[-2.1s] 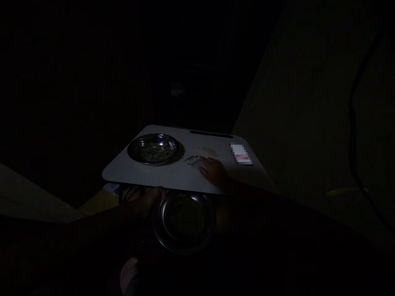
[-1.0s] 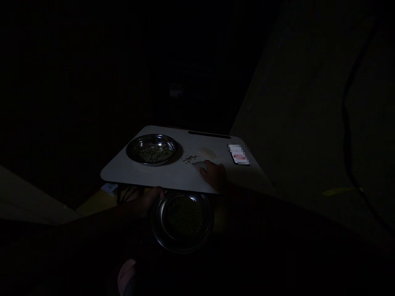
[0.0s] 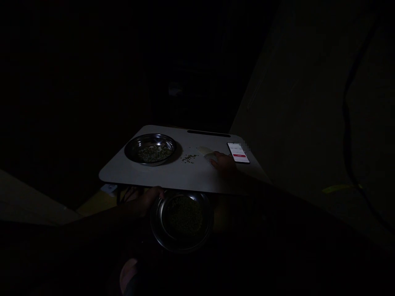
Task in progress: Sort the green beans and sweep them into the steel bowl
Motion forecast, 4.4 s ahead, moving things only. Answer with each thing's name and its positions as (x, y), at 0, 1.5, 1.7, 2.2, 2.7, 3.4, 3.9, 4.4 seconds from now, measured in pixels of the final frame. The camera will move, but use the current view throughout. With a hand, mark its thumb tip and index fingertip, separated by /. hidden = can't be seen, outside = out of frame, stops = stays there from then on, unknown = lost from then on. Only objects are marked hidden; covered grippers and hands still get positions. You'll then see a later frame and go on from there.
small plastic scraper card: (210, 157) (198, 158) (196, 161) (196, 164) (192, 164) (186, 174) (198, 165) (195, 165)
right hand: (211, 160)/(213, 154) (202, 161)/(199, 153) (200, 162)/(198, 154) (201, 165)/(198, 156) (197, 166)/(195, 157) (190, 176)/(185, 168) (204, 167)/(201, 160) (197, 168)/(198, 161)

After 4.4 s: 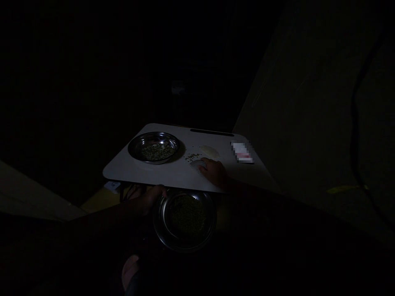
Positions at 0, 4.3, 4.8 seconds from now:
small plastic scraper card: (197, 164) (206, 155) (201, 155)
right hand: (200, 167)/(200, 160) (209, 158)/(209, 150) (205, 157)/(204, 150)

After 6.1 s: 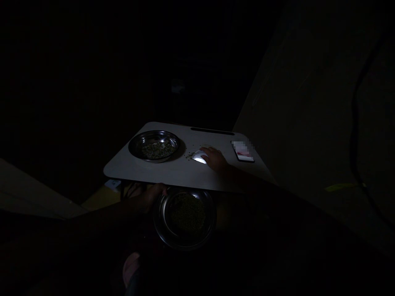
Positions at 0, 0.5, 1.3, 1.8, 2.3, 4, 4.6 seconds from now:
small plastic scraper card: (199, 156) (200, 157) (196, 152) (198, 157) (194, 161) (196, 158) (190, 173)
right hand: (202, 156)/(200, 149) (202, 156)/(200, 150) (199, 155)/(198, 148) (200, 156)/(198, 150) (198, 162)/(195, 155) (199, 160)/(197, 153) (195, 172)/(189, 167)

